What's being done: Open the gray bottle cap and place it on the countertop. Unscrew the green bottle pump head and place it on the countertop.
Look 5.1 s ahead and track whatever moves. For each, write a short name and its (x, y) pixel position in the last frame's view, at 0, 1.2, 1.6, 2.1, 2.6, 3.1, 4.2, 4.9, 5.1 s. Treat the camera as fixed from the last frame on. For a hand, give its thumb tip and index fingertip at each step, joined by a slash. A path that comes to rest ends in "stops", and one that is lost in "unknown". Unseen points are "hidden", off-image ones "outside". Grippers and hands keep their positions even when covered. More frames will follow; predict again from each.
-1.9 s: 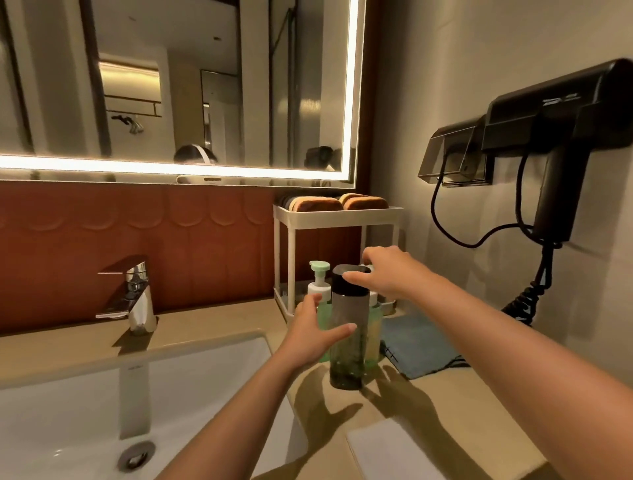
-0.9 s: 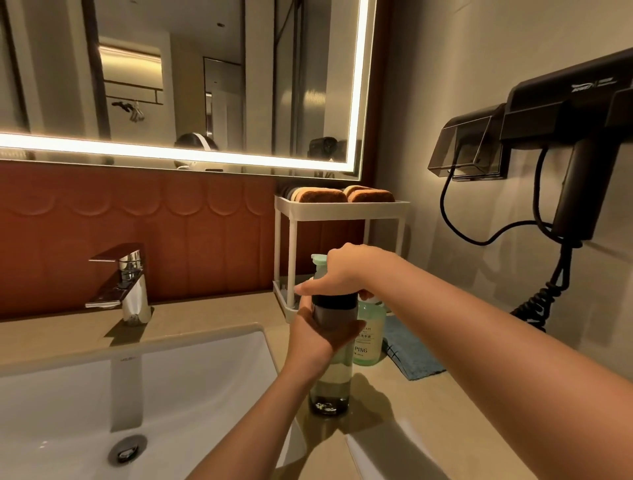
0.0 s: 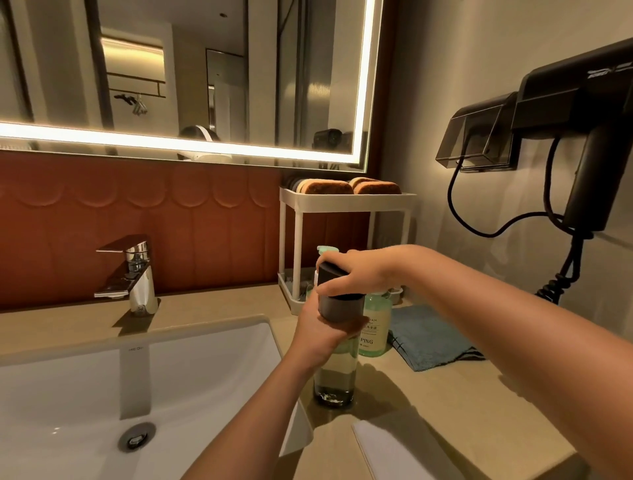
gray translucent bottle: (337, 354) (337, 352) (337, 352) (337, 353) (336, 353) (335, 348) (306, 314) (302, 294) (301, 295)
black bottle cap: (339, 283) (342, 280) (343, 278) (345, 279) (344, 281) (355, 251) (415, 383) stops
small green soap bottle: (375, 325) (375, 325) (375, 325) (375, 325) (375, 325) (375, 325) (375, 325) (361, 327) (357, 340)
green and white pump head: (383, 281) (383, 281) (383, 281) (383, 281) (383, 281) (383, 281) (383, 281) (366, 270) (366, 277)
left hand: (368, 321)/(346, 285) (368, 319)/(341, 283) (367, 322)/(344, 284) (366, 323)/(340, 282) (367, 321)/(340, 284) (365, 327)/(337, 284) (329, 297)/(296, 263) (320, 284)/(287, 251) (311, 272)/(274, 258)
right hand: (313, 292)/(315, 274) (292, 267)/(332, 260) (337, 288)/(323, 265) (316, 286)/(332, 264) (304, 284)/(331, 263) (338, 272)/(330, 242) (385, 337)/(405, 297) (352, 286)/(360, 276) (345, 296)/(352, 281)

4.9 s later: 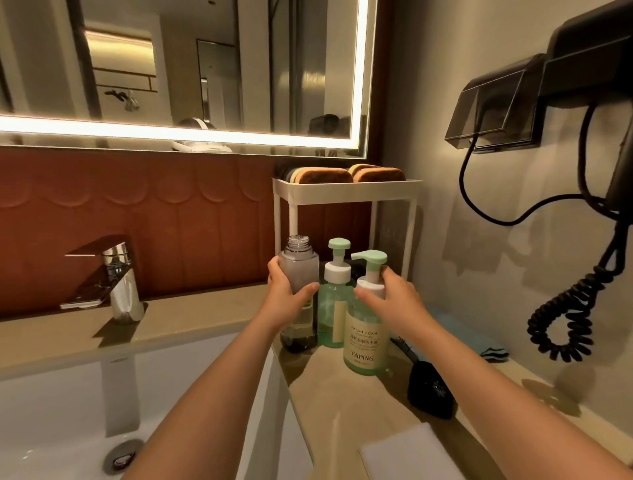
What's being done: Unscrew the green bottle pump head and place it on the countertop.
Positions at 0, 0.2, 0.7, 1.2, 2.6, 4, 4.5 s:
small green soap bottle: (366, 335) (362, 351) (357, 407) (356, 424) stops
green and white pump head: (371, 273) (369, 284) (364, 328) (358, 339) (353, 342) stops
left hand: (318, 284)/(281, 248) (308, 272)/(266, 257) (372, 398)/(333, 321) (389, 389)/(340, 325) (380, 396)/(350, 343) (384, 399)/(353, 339) (386, 398)/(356, 343)
right hand: (354, 285)/(363, 274) (346, 298)/(354, 281) (333, 331)/(340, 298) (311, 325)/(328, 293) (369, 339)/(373, 324) (332, 350)/(356, 294) (323, 356)/(353, 295)

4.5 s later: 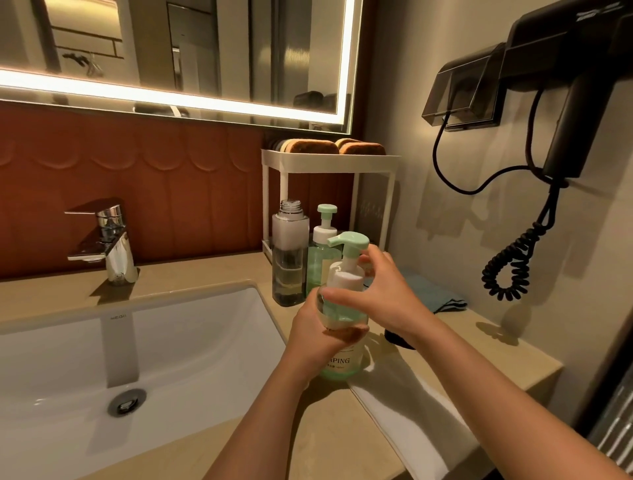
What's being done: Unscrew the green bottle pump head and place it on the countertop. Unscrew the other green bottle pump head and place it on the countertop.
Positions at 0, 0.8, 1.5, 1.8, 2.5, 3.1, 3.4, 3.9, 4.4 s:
small green soap bottle: (343, 336) (342, 328) (338, 322) (337, 317) (326, 300) (315, 292) (314, 289) (313, 284) (315, 280)
green and white pump head: (347, 262) (381, 239) (438, 247) (451, 243) (392, 285) (374, 302) stops
small green soap bottle: (319, 264) (319, 264) (319, 264) (319, 264) (319, 264) (319, 264) (319, 264) (329, 249) (371, 230)
green and white pump head: (325, 224) (325, 224) (325, 224) (325, 224) (325, 224) (325, 224) (325, 224) (330, 220) (384, 188)
left hand: (368, 327)/(343, 287) (368, 327)/(339, 284) (370, 316)/(323, 276) (366, 308)/(322, 273) (350, 293)/(310, 261) (332, 287)/(295, 258) (331, 287)/(296, 257) (331, 286)/(302, 256) (334, 289)/(291, 265)
right hand: (319, 289)/(342, 244) (361, 260)/(363, 238) (428, 247)/(421, 244) (441, 236)/(439, 235) (392, 294)/(387, 273) (372, 299)/(370, 281) (337, 236)/(347, 216) (317, 229)/(325, 224) (369, 193)/(372, 193)

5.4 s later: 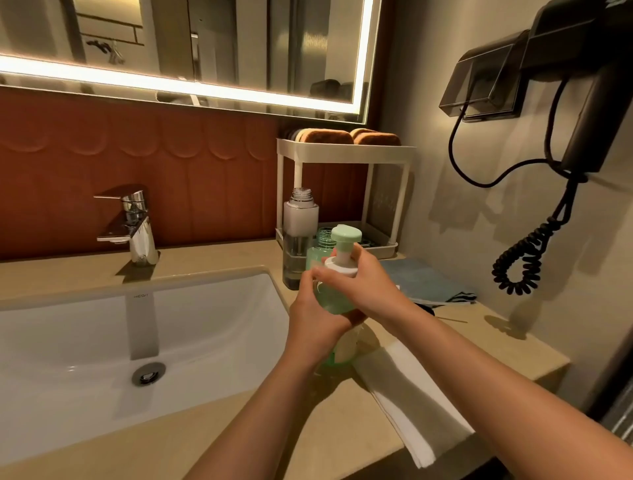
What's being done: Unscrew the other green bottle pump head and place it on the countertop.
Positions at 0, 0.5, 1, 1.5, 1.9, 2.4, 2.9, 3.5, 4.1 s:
left hand: (367, 306)/(326, 262) (367, 314)/(334, 262) (366, 314)/(336, 266) (368, 316)/(343, 273) (362, 315)/(342, 273) stops
right hand: (310, 265)/(324, 247) (315, 277)/(317, 264) (321, 288)/(313, 266) (311, 272)/(338, 249) (333, 281)/(332, 249) (317, 281)/(330, 247) (312, 278)/(343, 242) (317, 281)/(344, 255) (316, 278)/(339, 248)

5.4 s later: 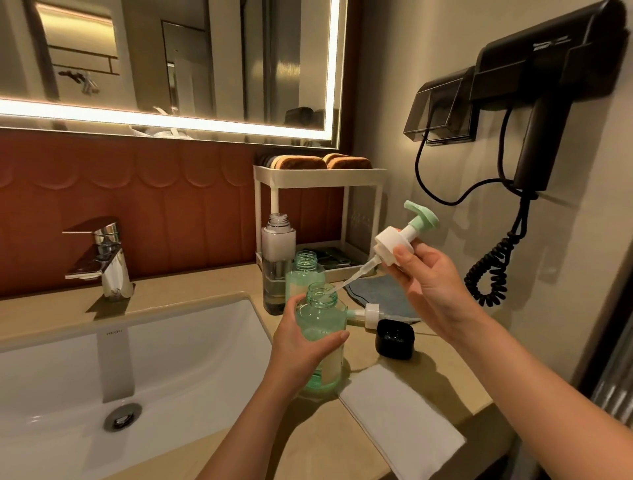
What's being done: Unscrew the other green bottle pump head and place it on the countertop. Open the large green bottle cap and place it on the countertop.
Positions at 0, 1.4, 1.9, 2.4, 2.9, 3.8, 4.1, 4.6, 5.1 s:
small green soap bottle: (321, 339) (314, 308) (318, 309) (318, 309) (318, 309) hidden hidden hidden hidden
green and white pump head: (399, 240) (369, 342) (365, 357) (365, 357) hidden hidden hidden hidden hidden
left hand: (349, 332)/(311, 289) (336, 303)/(289, 273) (306, 345)/(296, 333) outside/(145, 450) unknown
right hand: (400, 248)/(384, 235) (361, 353)/(363, 321) (352, 337)/(350, 319) (156, 456)/(157, 437) outside unknown

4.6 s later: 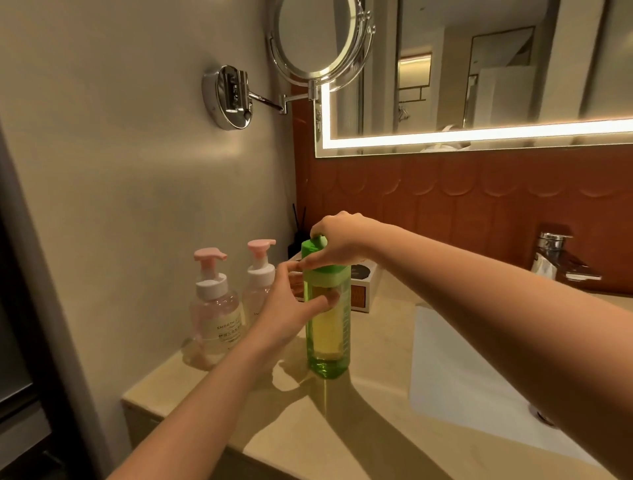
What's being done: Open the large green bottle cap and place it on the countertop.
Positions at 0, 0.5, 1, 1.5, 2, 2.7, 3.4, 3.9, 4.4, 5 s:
large green bottle: (327, 323) (354, 346) (360, 346) (360, 346) (359, 346) (359, 346) (360, 345) (360, 346) (357, 340) (339, 309)
bright green bottle cap: (321, 252) (347, 268) (352, 266) (355, 271) (356, 267) (356, 266) (355, 265) (357, 265) (353, 243) (390, 273)
left hand: (340, 292)/(311, 261) (382, 308)/(350, 270) (399, 311)/(367, 281) (398, 319)/(365, 280) (400, 319)/(367, 283) (401, 320)/(369, 280) (401, 316)/(371, 278) (389, 318)/(364, 280) (384, 317)/(362, 286) (361, 288)/(339, 262)
right hand: (293, 262)/(312, 241) (319, 272)/(336, 255) (332, 277)/(324, 254) (318, 271)/(349, 255) (355, 283)/(329, 254) (352, 281)/(350, 257) (356, 287)/(330, 256) (326, 277)/(346, 252) (359, 266)/(325, 228) (373, 286)/(389, 251)

